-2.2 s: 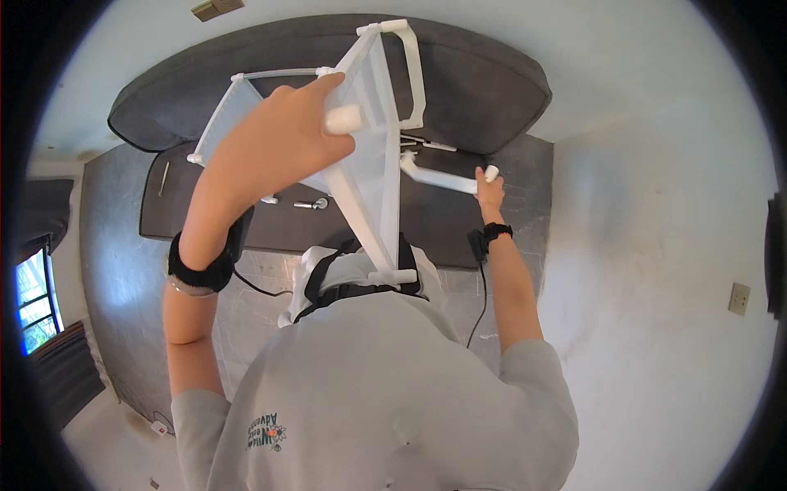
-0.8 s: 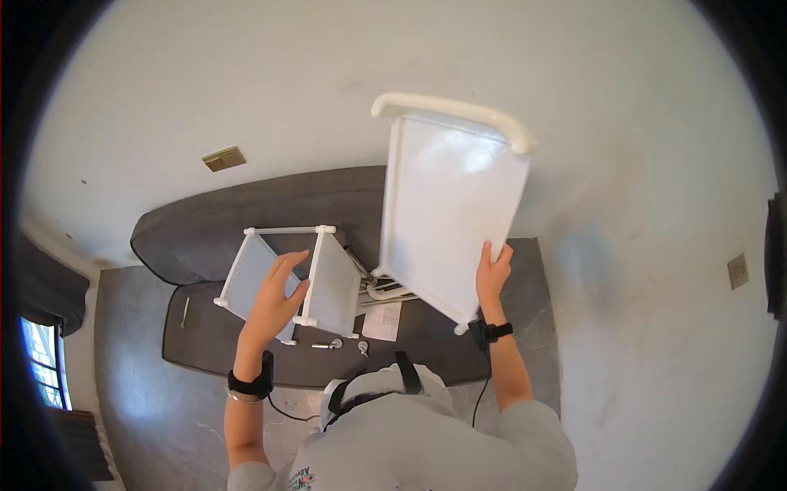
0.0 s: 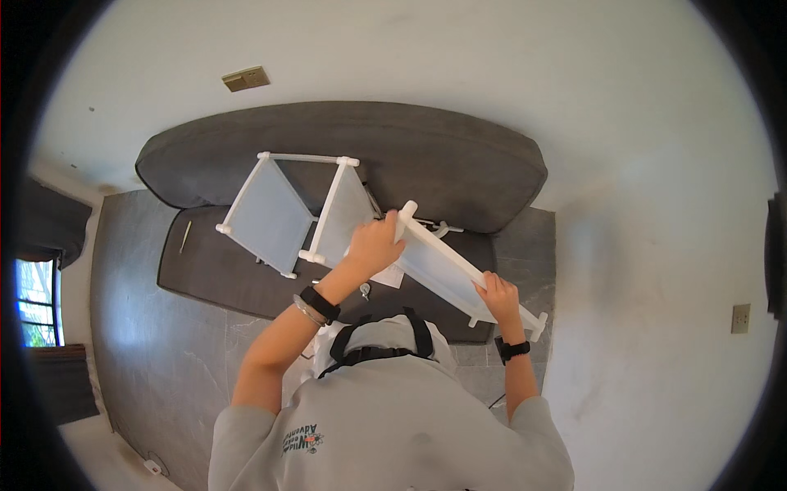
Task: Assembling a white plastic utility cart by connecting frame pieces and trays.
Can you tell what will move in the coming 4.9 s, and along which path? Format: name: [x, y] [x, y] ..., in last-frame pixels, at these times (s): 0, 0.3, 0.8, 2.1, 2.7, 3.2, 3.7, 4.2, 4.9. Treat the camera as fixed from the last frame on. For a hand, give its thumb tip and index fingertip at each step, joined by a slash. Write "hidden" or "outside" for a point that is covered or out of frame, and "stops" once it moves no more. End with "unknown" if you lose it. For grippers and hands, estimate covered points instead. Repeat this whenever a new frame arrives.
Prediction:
white plastic tray with attached handle: [445, 270] [432, 274] [395, 251] [400, 247] [399, 249] [397, 246] [398, 246] [395, 241] [397, 248]
left hand: [401, 244]/[393, 213] [399, 271]/[396, 245] [406, 289]/[413, 277] [395, 285]/[394, 271] [411, 273]/[395, 270] [410, 277]/[401, 271] [412, 274]/[404, 268] [397, 268]/[395, 266] [393, 275]/[390, 272]
right hand: [475, 283]/[487, 275] [458, 286]/[465, 260] [419, 286]/[418, 266] [409, 275]/[415, 247] [414, 286]/[427, 259] [415, 273]/[418, 264] [419, 271]/[421, 264] [410, 265]/[414, 259] [409, 275]/[415, 265]

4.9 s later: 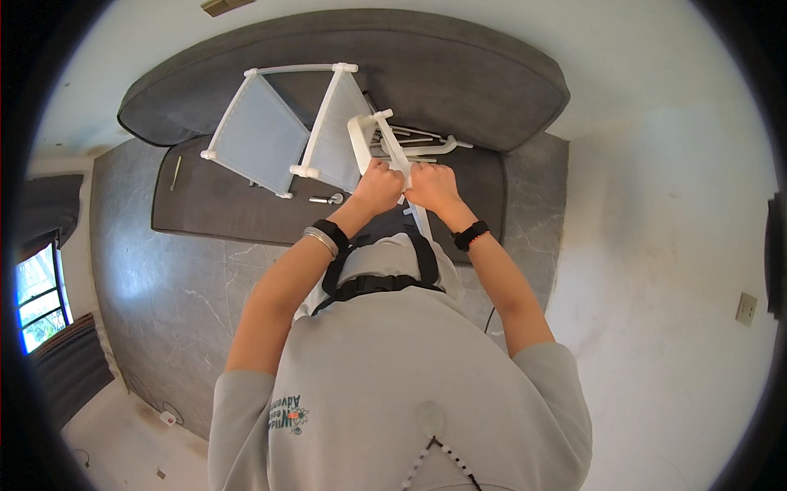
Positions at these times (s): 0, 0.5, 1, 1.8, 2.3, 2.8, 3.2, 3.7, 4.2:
white plastic tray with attached handle: [398, 160] [401, 159] [401, 160] [406, 171] [429, 197] [447, 199] [467, 157] [444, 49] [464, 27]
left hand: [394, 189]/[390, 186] [397, 191]/[393, 188] [396, 195]/[391, 190] [402, 193]/[395, 181] [382, 152]/[367, 139] [394, 164]/[395, 168] [410, 117]/[407, 117] [440, 133]/[431, 115] [496, 101]/[485, 85]
right hand: [411, 189]/[419, 178] [416, 189]/[424, 179] [416, 190]/[424, 181] [421, 190]/[433, 181] [465, 225]/[474, 217] [500, 231]/[511, 226] [526, 218]/[538, 212] [492, 157]/[506, 138] [496, 49]/[513, 48]

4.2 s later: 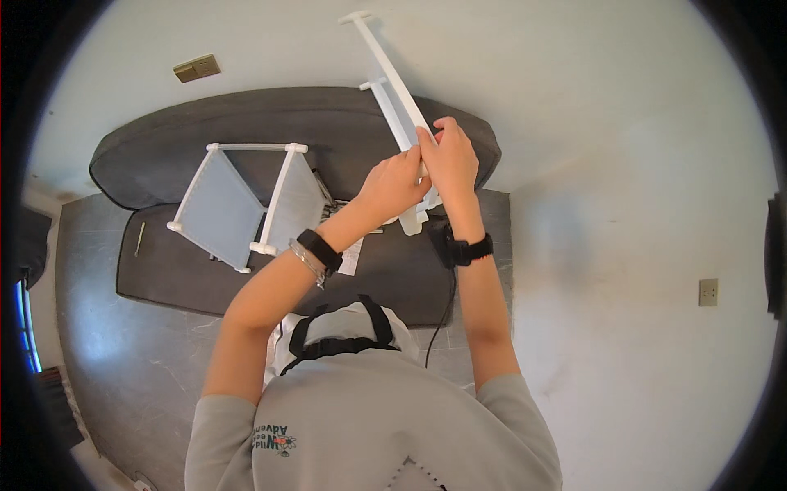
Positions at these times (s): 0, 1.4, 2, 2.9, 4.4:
white plastic tray with attached handle: [400, 113] [416, 107] [408, 123] [428, 212] [395, 290]
left hand: [429, 177]/[418, 165] [455, 190]/[458, 172] [420, 232]/[428, 208] [372, 261]/[385, 251] [369, 251]/[372, 252]
right hand: [427, 130]/[442, 126] [496, 140]/[483, 146] [418, 177]/[437, 183] [424, 293]/[436, 296] [398, 458]/[398, 456]

